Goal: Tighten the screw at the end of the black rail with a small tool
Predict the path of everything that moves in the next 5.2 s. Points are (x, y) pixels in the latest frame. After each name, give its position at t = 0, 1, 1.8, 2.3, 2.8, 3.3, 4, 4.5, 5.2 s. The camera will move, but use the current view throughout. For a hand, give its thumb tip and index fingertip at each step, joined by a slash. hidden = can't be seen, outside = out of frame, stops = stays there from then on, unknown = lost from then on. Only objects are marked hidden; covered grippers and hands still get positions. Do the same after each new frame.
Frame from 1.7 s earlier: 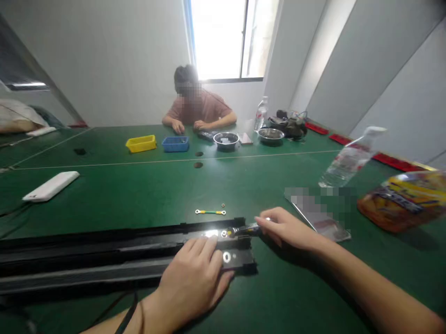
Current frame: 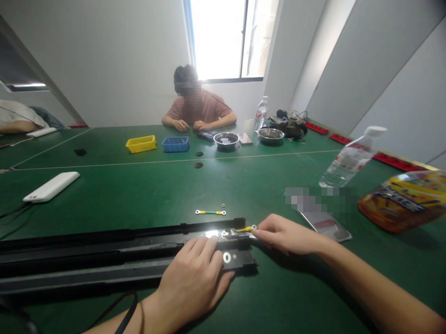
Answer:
small metal wrench: (247, 235) (244, 222) (244, 224) (246, 234) (248, 232) (245, 222) (245, 234) (248, 227) (246, 225)
right hand: (251, 234)/(273, 247) (249, 209)/(257, 225) (248, 213)/(259, 230) (250, 233)/(272, 245) (252, 228)/(272, 243) (251, 211)/(260, 227) (252, 236)/(271, 248) (254, 221)/(268, 234) (249, 216)/(259, 231)

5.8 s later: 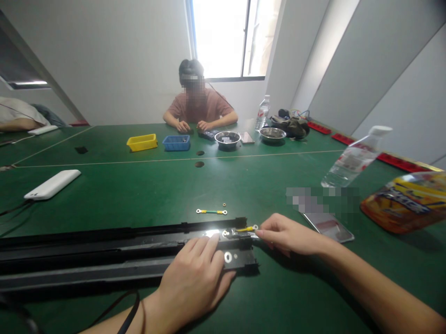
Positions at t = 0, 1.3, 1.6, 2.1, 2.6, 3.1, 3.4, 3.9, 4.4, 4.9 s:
small metal wrench: (247, 235) (247, 224) (247, 229) (247, 235) (248, 234) (250, 220) (247, 224) (247, 229) (248, 235) (249, 230)
right hand: (254, 234)/(273, 249) (253, 213)/(264, 231) (251, 222)/(266, 237) (251, 232)/(272, 249) (253, 233)/(278, 249) (258, 209)/(271, 229) (253, 212)/(266, 231) (251, 224)/(265, 242) (253, 232)/(273, 249) (255, 225)/(277, 240)

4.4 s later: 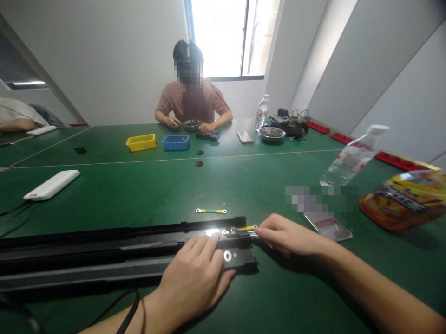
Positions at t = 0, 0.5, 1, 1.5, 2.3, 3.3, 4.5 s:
small metal wrench: (247, 234) (249, 229) (246, 222) (247, 231) (249, 225) (244, 225) (247, 227)
right hand: (252, 231)/(272, 248) (255, 224)/(276, 239) (253, 211)/(261, 230) (250, 229)/(266, 245) (256, 218)/(272, 233) (248, 215)/(261, 232) (252, 219)/(266, 237)

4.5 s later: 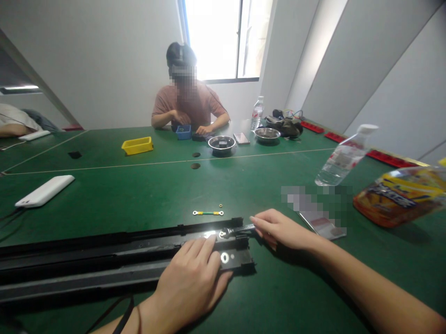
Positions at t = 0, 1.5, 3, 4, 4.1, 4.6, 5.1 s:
right hand: (249, 220)/(262, 237) (248, 232)/(269, 248) (250, 235)/(271, 249) (245, 216)/(258, 235) (244, 227)/(262, 243) (248, 231)/(269, 247) (252, 211)/(262, 228)

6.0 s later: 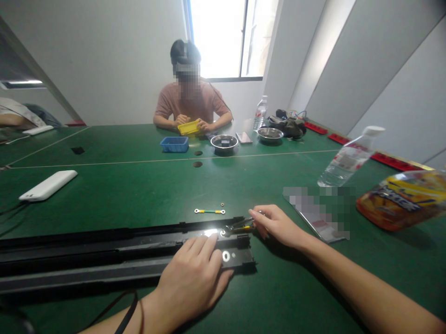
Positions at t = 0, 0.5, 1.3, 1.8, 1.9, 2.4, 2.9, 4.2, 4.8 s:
small metal wrench: (244, 222) (245, 234) (248, 225) (244, 224) (244, 224) (245, 234) stops
right hand: (248, 212)/(259, 229) (249, 234)/(267, 246) (254, 216)/(271, 230) (248, 213)/(262, 229) (248, 214)/(261, 230) (248, 233)/(269, 248) (252, 229)/(273, 245) (252, 234)/(263, 248) (256, 233)/(269, 247)

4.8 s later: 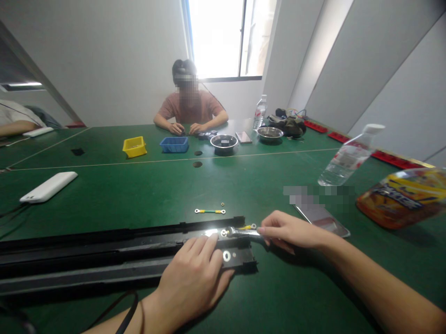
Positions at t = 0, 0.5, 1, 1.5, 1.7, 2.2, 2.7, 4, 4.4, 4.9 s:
small metal wrench: (248, 233) (245, 221) (246, 235) (248, 234) (249, 224) (245, 225) (246, 234) (245, 221) (246, 226) (246, 234)
right hand: (257, 232)/(269, 247) (252, 210)/(261, 227) (253, 234)/(265, 247) (257, 235)/(272, 248) (256, 218)/(268, 233) (249, 215)/(260, 233) (254, 235)/(270, 251) (251, 210)/(260, 228) (250, 220)/(262, 237) (253, 234)/(271, 248)

